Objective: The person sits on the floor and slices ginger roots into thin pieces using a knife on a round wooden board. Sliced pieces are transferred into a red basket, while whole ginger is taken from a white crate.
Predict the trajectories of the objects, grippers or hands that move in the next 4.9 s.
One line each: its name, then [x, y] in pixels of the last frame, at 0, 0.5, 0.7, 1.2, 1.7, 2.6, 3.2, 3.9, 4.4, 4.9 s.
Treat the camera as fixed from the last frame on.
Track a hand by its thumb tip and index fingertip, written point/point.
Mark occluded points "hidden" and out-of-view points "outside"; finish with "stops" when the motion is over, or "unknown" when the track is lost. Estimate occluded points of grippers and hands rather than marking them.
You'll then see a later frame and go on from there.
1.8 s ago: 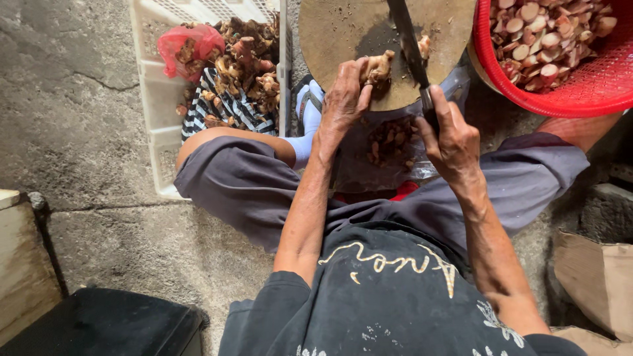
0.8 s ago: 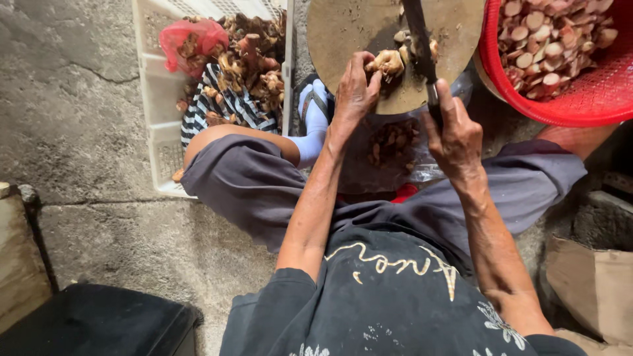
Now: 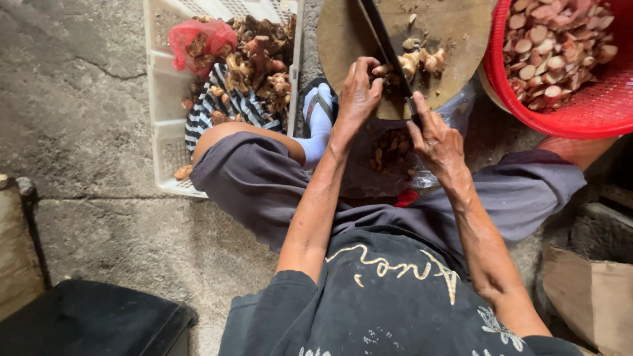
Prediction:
large dark-bladed knife: [392, 59] [429, 63] [412, 60] [411, 61] [404, 60] [420, 59] [437, 66] [424, 77] [405, 80] [425, 85]
knobby pale tan ginger root: [398, 67] [399, 69] [398, 68] [397, 71] [393, 71] [391, 78] [387, 77] [382, 77] [387, 89] [400, 86]
left hand: [376, 77]/[372, 61] [383, 79]/[374, 65] [382, 79]/[375, 67] [382, 80]/[376, 68] [381, 74]/[376, 63] [385, 78]/[381, 63] [376, 74]/[373, 58] [380, 83]/[382, 64] [390, 99]/[387, 83] [387, 95]/[396, 74]
right hand: [410, 124]/[418, 90] [421, 119]/[438, 89] [419, 123]/[431, 90] [418, 121]/[429, 86] [416, 122]/[423, 89] [424, 118]/[438, 84] [436, 123]/[456, 90] [427, 143]/[444, 113] [417, 147]/[431, 117] [427, 144]/[444, 113]

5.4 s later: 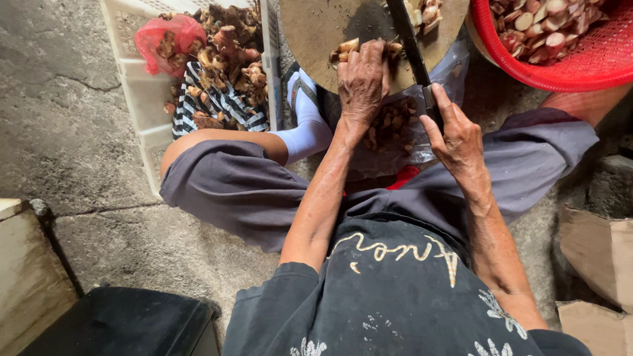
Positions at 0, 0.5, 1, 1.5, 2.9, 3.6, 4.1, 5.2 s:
large dark-bladed knife: [413, 51] [419, 43] [394, 43] [397, 42] [382, 33] [369, 36] [381, 28] [432, 59]
knobby pale tan ginger root: [389, 49] [389, 48] [348, 44] [348, 44] [375, 47] hidden hidden hidden
left hand: [379, 56]/[379, 43] [382, 61]/[377, 46] [382, 57]/[381, 45] [380, 92]/[380, 85] [366, 56]/[361, 49] [364, 56]/[361, 55] [375, 43]/[371, 32] [432, 9]/outside
right hand: [422, 118]/[436, 82] [421, 101]/[438, 63] [405, 104]/[411, 67] [412, 98]/[424, 59] [398, 97]/[404, 59] [395, 101]/[397, 64] [402, 87]/[410, 48] [431, 138]/[450, 106]

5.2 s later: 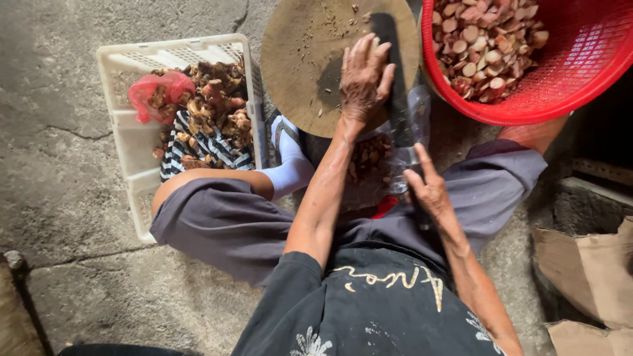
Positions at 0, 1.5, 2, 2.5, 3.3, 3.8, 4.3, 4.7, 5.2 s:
large dark-bladed knife: [399, 104] [366, 69] [394, 61] [392, 62] [386, 68] [378, 67] [371, 67] [378, 64] [376, 62]
reddish-pink ginger root: hidden [215, 183] [215, 183] [216, 179] [345, 69] [361, 71] [358, 77] [358, 79] [355, 75]
right hand: [406, 173]/[419, 143] [398, 134]/[403, 104] [424, 114]/[421, 84] [414, 113]/[420, 86] [399, 127]/[412, 96] [391, 121]/[399, 88] [390, 120]/[394, 87] [390, 123]/[399, 90] [400, 112]/[403, 79]

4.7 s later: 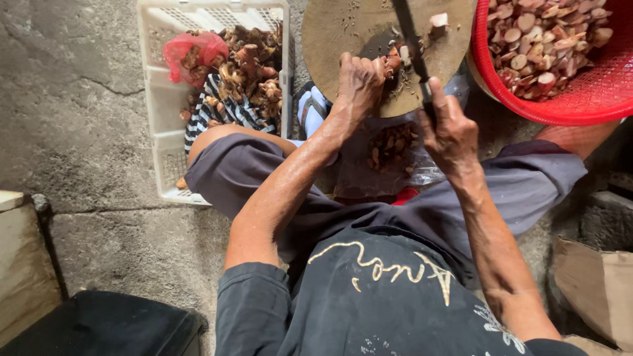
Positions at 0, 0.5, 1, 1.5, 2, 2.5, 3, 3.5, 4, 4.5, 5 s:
large dark-bladed knife: [414, 51] [413, 49] [389, 44] [383, 47] [377, 55] [404, 53] [389, 62] [389, 54] [407, 55] [401, 58] [390, 56]
reddish-pink ginger root: [391, 65] [388, 61] [388, 64] [385, 70] [381, 73] [367, 73] [379, 71] [387, 74] [390, 72] [383, 74] [382, 76]
left hand: [376, 71]/[372, 73] [378, 66]/[375, 62] [378, 61]/[374, 66] [372, 69]/[368, 68] [368, 72]/[362, 73] [362, 67]/[358, 84] [374, 76]/[366, 73] [378, 75]/[376, 74] [375, 75]/[373, 77] [370, 78]/[370, 72] [370, 74]/[370, 71]
right hand: [417, 114]/[432, 81] [430, 104]/[438, 70] [412, 110]/[421, 75] [410, 115]/[414, 80] [407, 121]/[412, 87] [419, 120]/[431, 87] [410, 130]/[420, 96] [409, 120]/[419, 86] stops

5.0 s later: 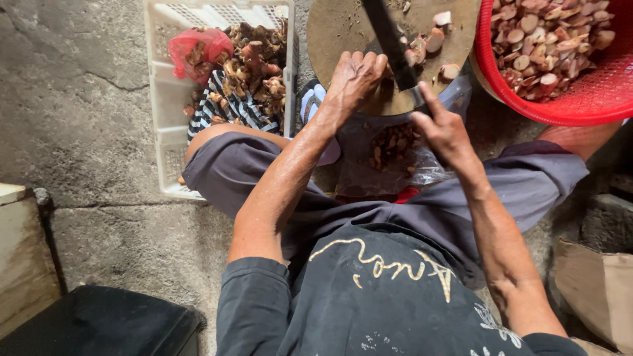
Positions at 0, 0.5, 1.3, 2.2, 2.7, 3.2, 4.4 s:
large dark-bladed knife: [395, 53] [387, 54] [392, 58] [388, 67] [403, 71] [479, 88] [506, 105]
reddish-pink ginger root: [386, 73] [382, 76] [377, 80] [363, 80] hidden hidden hidden
handful of pink ginger slices: [431, 44] [431, 44] [431, 44] [431, 44] [431, 44] [433, 45] [564, 2]
left hand: [374, 72]/[374, 69] [375, 69]/[375, 68] [373, 75]/[374, 74] [364, 84]/[360, 70] [386, 132]/[378, 126] [412, 76]/[402, 44] [561, 12]/outside
right hand: [414, 118]/[423, 83] [412, 120]/[419, 86] [412, 119]/[420, 85] [400, 123]/[411, 90] [422, 138]/[433, 106] [464, 151]/[487, 124] [478, 158]/[514, 134]

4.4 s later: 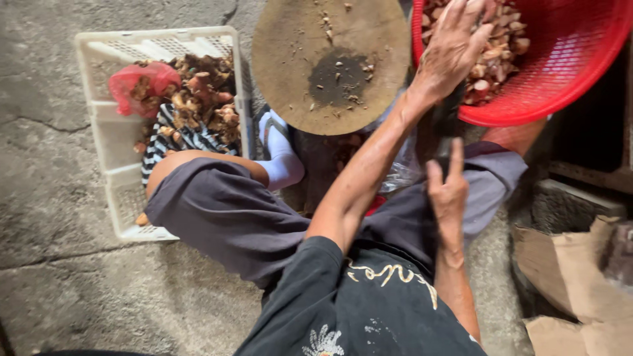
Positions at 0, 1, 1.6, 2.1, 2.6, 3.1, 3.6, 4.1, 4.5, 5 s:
large dark-bladed knife: [447, 114] [356, 60] [372, 72] [363, 70] [354, 68] [369, 93] [359, 90] [339, 83] [354, 84] [326, 88]
dark brown ginger root: hidden [186, 159] [191, 160] [191, 156] [251, 56] [329, 82] [335, 88] [330, 89] [321, 98] [315, 100]
left hand: [478, 30]/[479, 5] [150, 150]/[151, 149] [189, 165]/[178, 151] [177, 147]/[191, 147] [240, 68]/[248, 55] [330, 85]/[312, 79] [335, 105]/[324, 102] [336, 107]/[328, 105] [311, 100]/[321, 103] [310, 100]/[318, 109]
right hand: [431, 164]/[458, 139] [392, 129]/[396, 102] [395, 131]/[403, 105] [385, 131]/[393, 104] [365, 133]/[378, 102] [378, 157]/[393, 128] [372, 146]/[381, 115] [359, 142]/[364, 109] [367, 143]/[375, 111] [350, 145]/[353, 113]

